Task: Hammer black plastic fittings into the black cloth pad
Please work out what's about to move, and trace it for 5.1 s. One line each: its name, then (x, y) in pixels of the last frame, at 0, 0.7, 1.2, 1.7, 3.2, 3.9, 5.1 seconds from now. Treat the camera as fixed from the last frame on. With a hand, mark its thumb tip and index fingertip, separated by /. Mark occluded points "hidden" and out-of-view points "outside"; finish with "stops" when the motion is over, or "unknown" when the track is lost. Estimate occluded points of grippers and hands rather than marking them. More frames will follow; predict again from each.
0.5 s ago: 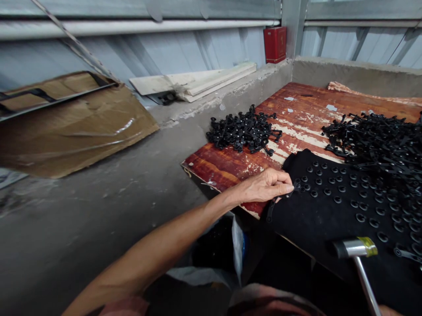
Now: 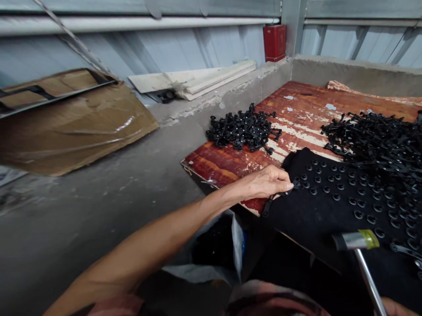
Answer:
small mallet with yellow and black tips: hidden (337, 207) (321, 200) (343, 207) (331, 202) (371, 234) (367, 230)
bunch of black plastic fittings: (273, 199) (276, 199) (275, 198) (275, 200) (303, 235) (286, 183) (287, 183)
left hand: (297, 188)/(283, 194) (294, 188)/(285, 194) (296, 187)/(284, 193) (295, 188)/(284, 194) (315, 223)/(300, 230) (301, 171)/(293, 179) (302, 170)/(294, 178)

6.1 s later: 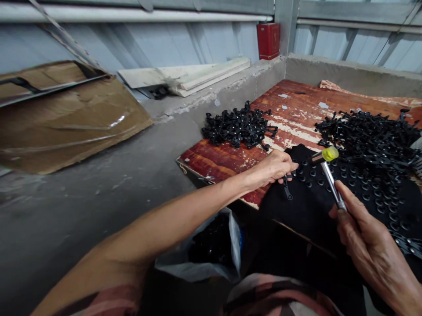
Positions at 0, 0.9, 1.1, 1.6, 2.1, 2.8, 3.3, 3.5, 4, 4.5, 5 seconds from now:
small mallet with yellow and black tips: (336, 194) (335, 185) (337, 187) (332, 187) (332, 188) (322, 187) (364, 208) (363, 206) (363, 206) (363, 206) (356, 206)
bunch of black plastic fittings: (286, 183) (287, 182) (287, 182) (287, 184) (288, 184) (306, 210) (289, 174) (289, 174) (289, 175) stops
left hand: (297, 166)/(289, 172) (294, 171)/(291, 175) (295, 170)/(291, 174) (294, 171)/(291, 175) (294, 168)/(291, 173) (299, 213)/(304, 211) (294, 175)/(295, 181) stops
right hand: (337, 215)/(336, 184) (340, 211)/(335, 177) (339, 213)/(336, 178) (339, 211)/(333, 177) (333, 207)/(328, 181) (310, 201)/(312, 197) (347, 218)/(347, 213) (347, 218)/(347, 213) (347, 219)/(347, 213) (347, 220)/(346, 212) (351, 218)/(343, 207)

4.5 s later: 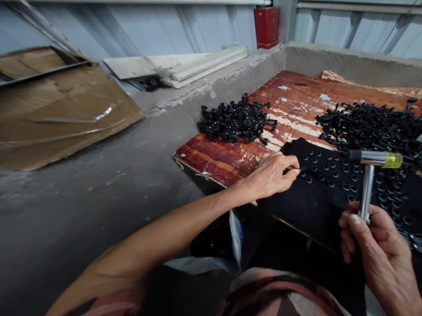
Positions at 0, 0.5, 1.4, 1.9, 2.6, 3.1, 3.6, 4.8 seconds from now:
small mallet with yellow and black tips: (367, 202) (359, 202) (352, 196) (352, 196) (352, 196) (344, 192) (330, 188) (328, 188)
bunch of black plastic fittings: (289, 171) (290, 173) (290, 172) (291, 173) (291, 174) (298, 174) stops
right hand: (349, 216)/(348, 208) (353, 214)/(345, 203) (351, 211)/(352, 188) (350, 211)/(352, 188) (350, 210)/(352, 187) (344, 217)/(345, 181) (342, 222)/(335, 185) (343, 219)/(336, 184)

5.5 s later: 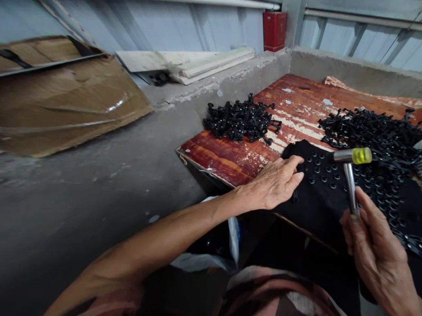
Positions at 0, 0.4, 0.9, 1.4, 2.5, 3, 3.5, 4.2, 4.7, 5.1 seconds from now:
small mallet with yellow and black tips: (352, 197) (365, 202) (368, 203) (368, 202) (368, 202) (352, 200) (353, 200) (338, 199) (338, 197) (350, 208)
bunch of black plastic fittings: (295, 193) (299, 186) (302, 177) (285, 201) hidden hidden hidden (290, 205) (290, 205) hidden
left hand: (298, 174)/(302, 168) (295, 187)/(296, 189) (304, 173)/(300, 177) (305, 175)/(298, 181) (303, 176)/(298, 181) (304, 177)/(300, 182) (305, 178)/(299, 183) (303, 179)/(298, 184) (303, 178)/(298, 183) (299, 167)/(292, 170)
right hand: (349, 220)/(356, 188) (362, 218)/(366, 193) (365, 219)/(371, 194) (365, 218)/(369, 194) (363, 218)/(369, 193) (354, 232)/(355, 195) (356, 234)/(359, 196) (351, 233)/(352, 196) (353, 232)/(347, 197) (348, 228)/(352, 200)

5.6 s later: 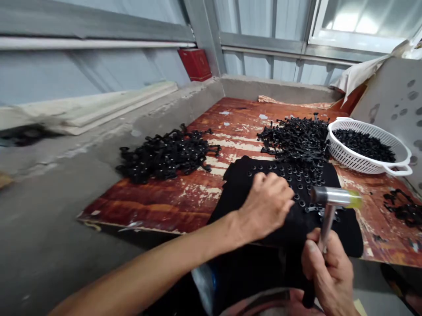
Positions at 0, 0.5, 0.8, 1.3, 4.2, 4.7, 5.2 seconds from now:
small mallet with yellow and black tips: (324, 237) (374, 249) (378, 253) (326, 254) hidden (287, 212) (283, 213)
bunch of black plastic fittings: (319, 213) (339, 216) (341, 245) (302, 259) (242, 203) (257, 235) (254, 230)
left hand: (290, 200)/(287, 200) (316, 214)/(312, 218) (315, 257)/(317, 259) (288, 261)/(288, 270) (245, 201)/(251, 197) (256, 227)/(260, 233) (251, 218)/(254, 227)
right hand: (310, 242)/(307, 242) (358, 243)/(352, 237) (355, 249)/(354, 250) (310, 253)/(310, 233) unknown

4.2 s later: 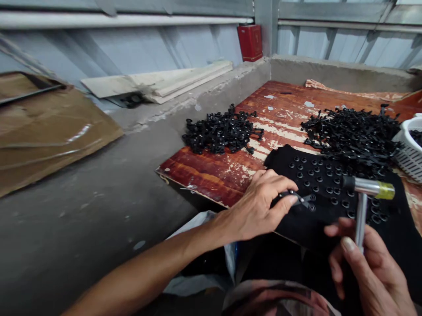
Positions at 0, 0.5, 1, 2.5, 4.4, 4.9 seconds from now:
small mallet with yellow and black tips: hidden (344, 223) (340, 223) (346, 224) (339, 200) (328, 174)
bunch of black plastic fittings: (294, 197) (312, 237) (309, 229) (285, 164) hidden (284, 164)
left hand: (291, 195)/(296, 191) (301, 225)/(302, 233) (297, 215)/(296, 224) (284, 158)/(281, 161) unknown

